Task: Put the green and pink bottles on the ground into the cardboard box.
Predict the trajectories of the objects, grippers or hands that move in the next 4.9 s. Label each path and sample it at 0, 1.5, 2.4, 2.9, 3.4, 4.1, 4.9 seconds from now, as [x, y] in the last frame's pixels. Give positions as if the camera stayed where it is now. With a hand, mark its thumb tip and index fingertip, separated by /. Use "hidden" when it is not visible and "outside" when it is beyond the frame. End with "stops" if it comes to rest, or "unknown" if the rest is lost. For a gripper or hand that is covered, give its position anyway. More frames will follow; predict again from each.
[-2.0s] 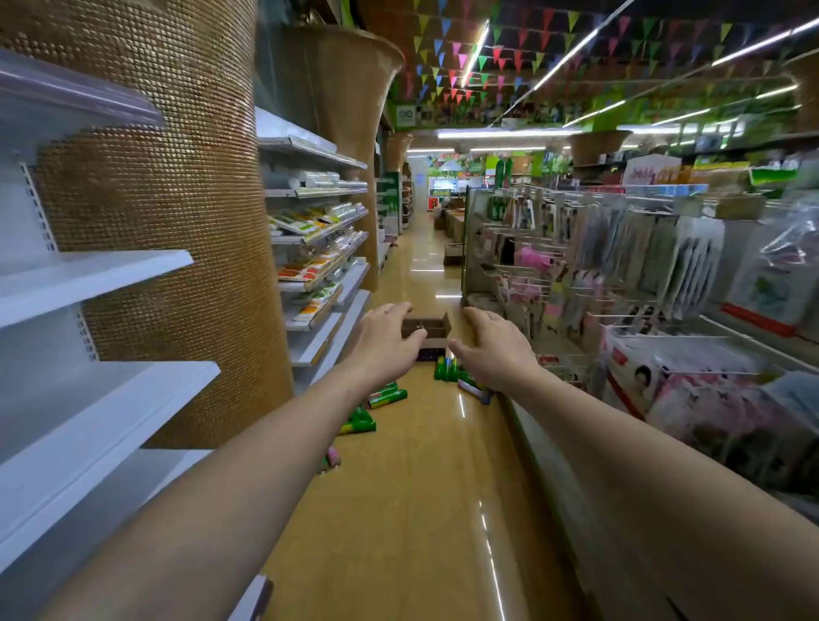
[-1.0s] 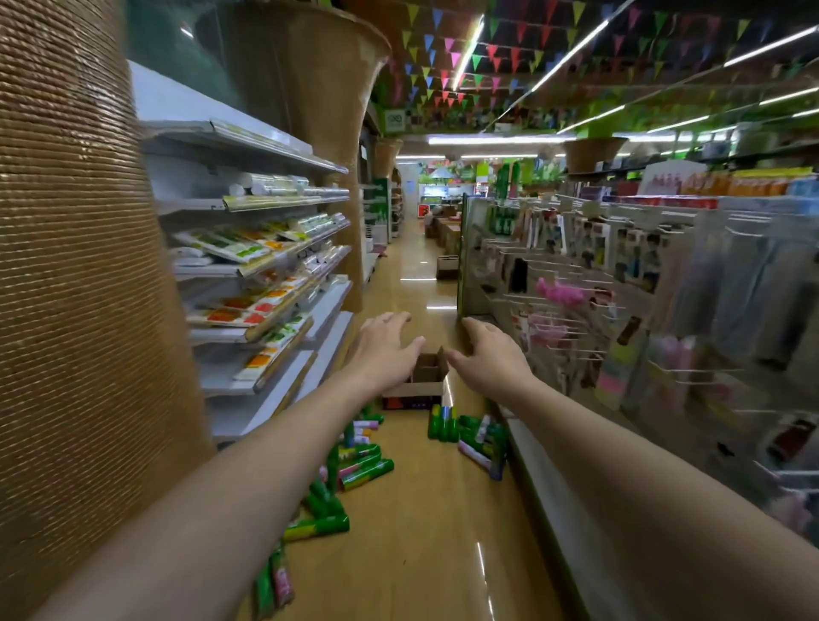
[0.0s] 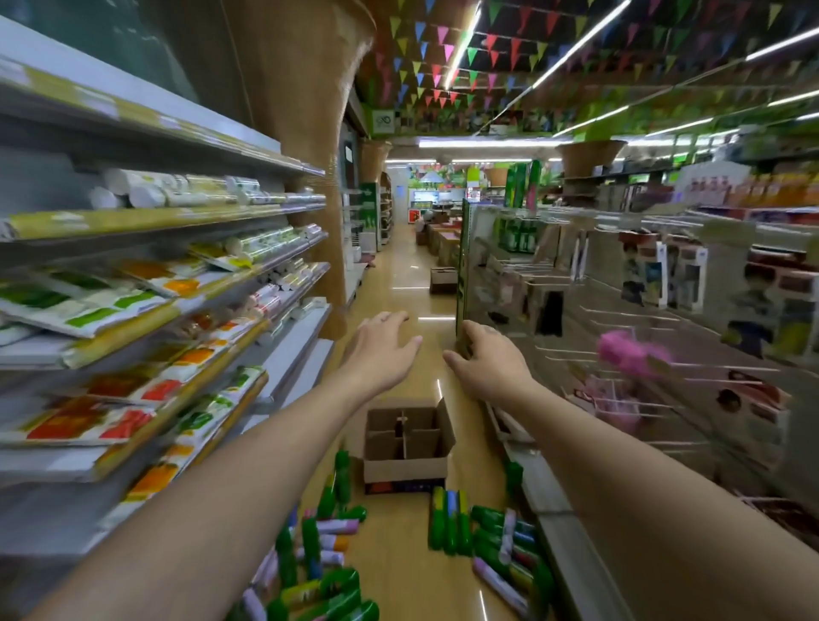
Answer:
left hand: [419, 333]/[406, 308] [417, 246]/[412, 240] [497, 278]/[499, 273] [508, 348]/[510, 347] [474, 410]/[474, 415] [452, 481]/[449, 483] [443, 511]/[434, 514]
right hand: [444, 349]/[464, 315] [424, 252]/[432, 243] [498, 283]/[510, 279] [514, 352]/[529, 353] [482, 422]/[490, 431] [455, 489]/[463, 497] [441, 527]/[458, 524]

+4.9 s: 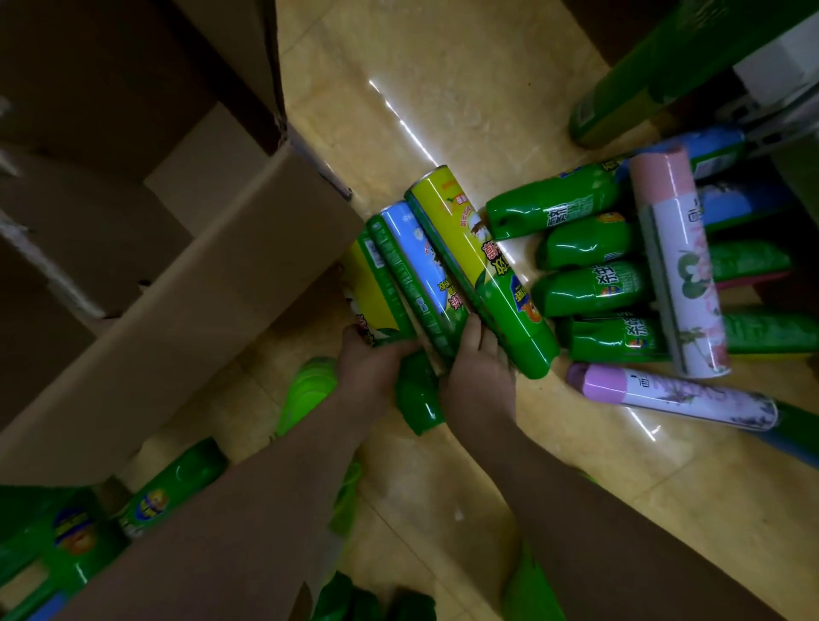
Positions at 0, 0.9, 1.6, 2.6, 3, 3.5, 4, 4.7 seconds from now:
green and yellow spray can: [390, 333] outside hidden [135, 179] [148, 189] [144, 186] stops
green and blue spray can: [420, 282] [545, 460] hidden [97, 62] [154, 82] [192, 109] stops
pink and white spray can: [680, 262] [680, 262] [680, 262] [680, 262] [680, 262] [680, 262] [680, 262] [666, 229]
left hand: [427, 339]/[387, 324] outside/[375, 579] unknown
right hand: [442, 372]/[479, 314] [509, 611]/[582, 549] unknown

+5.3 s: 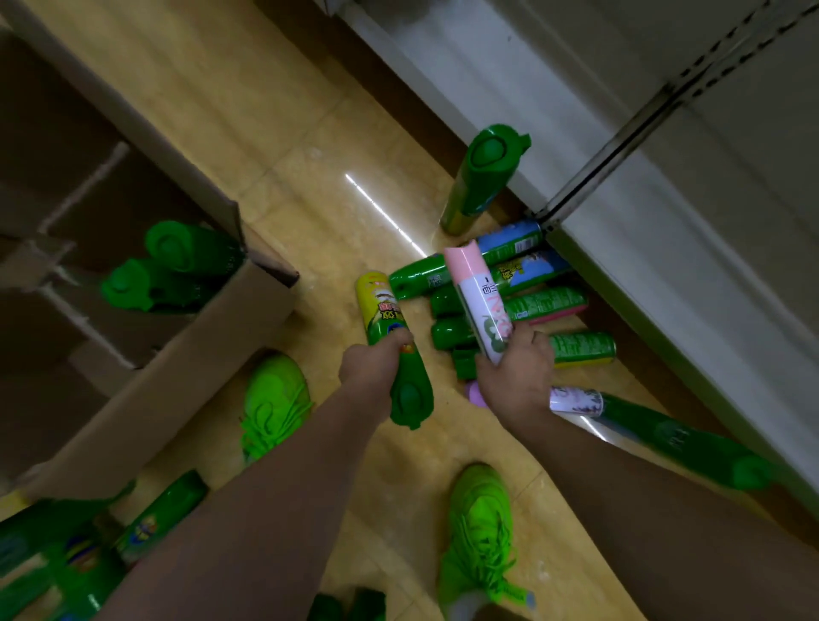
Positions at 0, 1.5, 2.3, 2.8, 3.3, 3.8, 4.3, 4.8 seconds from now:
green and yellow spray can: [394, 348] outside outside outside outside [149, 342] [172, 340] [161, 331]
pink and white spray can: [480, 302] outside [52, 396] [79, 372] hidden hidden hidden hidden
left hand: [419, 328]/[392, 348] outside outside outside outside [62, 308]/[95, 334] [120, 298]/[128, 340] [92, 308]/[110, 328]
right hand: [484, 358]/[513, 339] outside [43, 423]/[22, 390] [76, 390]/[63, 368] [100, 442]/[113, 411] [154, 415]/[178, 385] [200, 403]/[224, 382] [210, 408]/[234, 388]

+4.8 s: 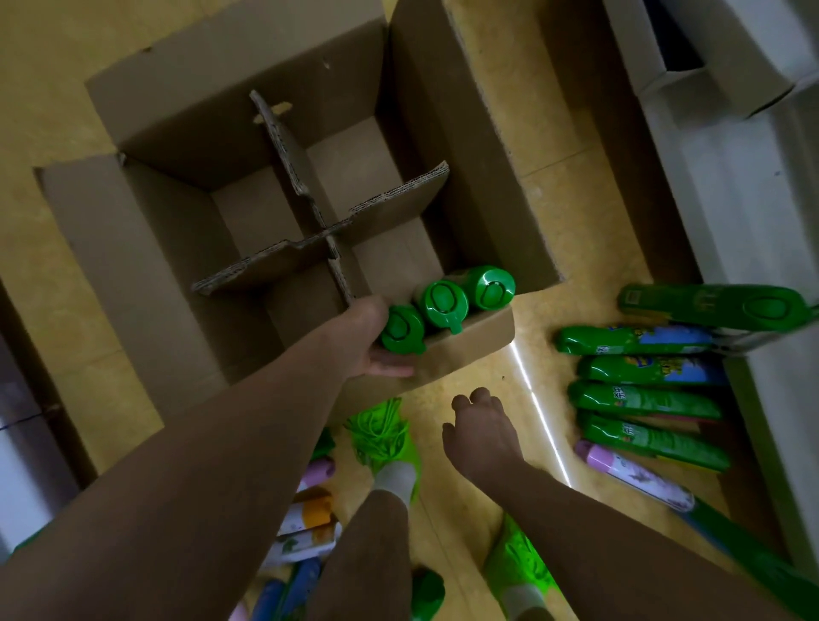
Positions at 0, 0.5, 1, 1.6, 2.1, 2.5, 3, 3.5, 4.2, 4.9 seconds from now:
green and yellow spray can: [654, 440] [654, 440] [654, 440] [671, 446] [664, 450] [640, 478] [627, 492] [578, 498] [442, 252] [468, 246]
purple and white spray can: [635, 476] [635, 476] [635, 476] [651, 483] [622, 486] [608, 503] [650, 441] [719, 316] [589, 188] [605, 114]
left hand: [391, 308]/[399, 329] [512, 304]/[507, 267] [682, 461]/[681, 420] [651, 461]/[663, 427] [639, 469]/[637, 432] [683, 495]/[652, 483] [723, 504]/[644, 487] [789, 485]/[599, 452] [484, 222]/[452, 239] [462, 224]/[457, 247]
right hand: [447, 420]/[456, 404] [524, 408]/[539, 383] [650, 501]/[681, 480] [633, 501]/[639, 469] [640, 499]/[630, 489] [640, 539]/[647, 506] [637, 473]/[669, 442] [669, 362]/[718, 340] [541, 208]/[580, 191] [546, 146]/[597, 115]

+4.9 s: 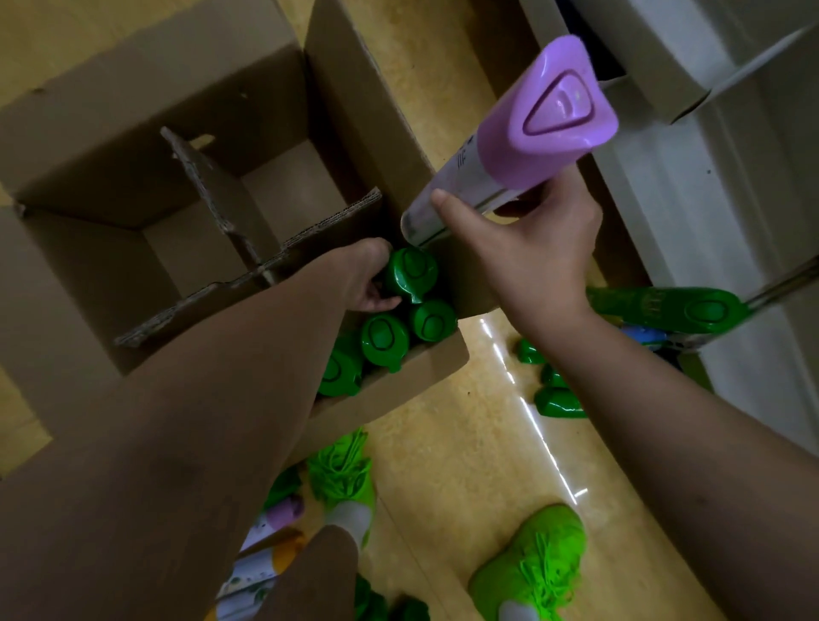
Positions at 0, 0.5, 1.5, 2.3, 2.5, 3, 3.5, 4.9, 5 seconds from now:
green and yellow spray can: [411, 271] [408, 269] [393, 273] stops
purple and white spray can: [512, 143] [500, 144] [167, 426] [223, 420] [233, 418] [254, 416] stops
green and blue spray can: [748, 569] [748, 569] [748, 569] [748, 569] [748, 569] [748, 569] [748, 569] [725, 546] [717, 533]
left hand: [401, 249]/[401, 272] [393, 250]/[400, 265] [107, 341]/[168, 355] [122, 344]/[173, 350] [129, 338]/[183, 350] [199, 316]/[234, 332] [511, 341]/[493, 327] [766, 509]/[758, 459] [762, 477]/[753, 431]
right hand: [450, 185]/[502, 147] [435, 187]/[486, 145] [162, 460]/[159, 399] [254, 417]/[247, 409] [252, 422]/[244, 404] [276, 460]/[258, 416] [518, 435]/[533, 390] [763, 594]/[774, 569] [757, 582]/[770, 556]

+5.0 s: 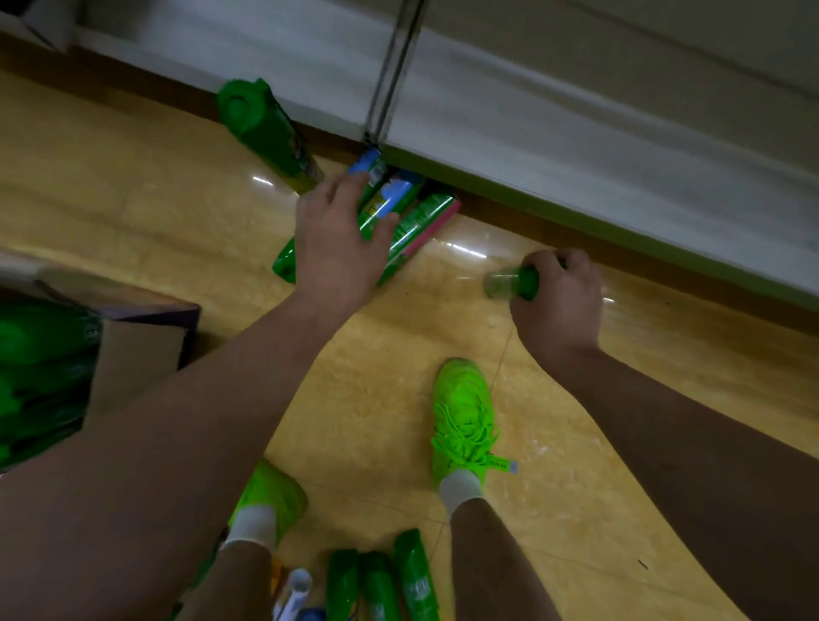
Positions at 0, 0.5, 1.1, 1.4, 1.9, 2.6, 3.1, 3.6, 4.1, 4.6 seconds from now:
green and yellow spray can: [269, 134] [279, 126] [280, 171] [255, 168] outside outside outside outside outside outside
green and blue spray can: [516, 282] [415, 252] [395, 250] [340, 248] outside hidden hidden outside outside outside
left hand: [389, 216]/[362, 182] [296, 139]/[234, 53] [280, 179]/[240, 137] [245, 172]/[192, 121] outside unknown
right hand: [531, 300]/[530, 267] [448, 289]/[443, 249] [426, 291]/[420, 243] [391, 284]/[377, 230] [43, 295]/outside unknown

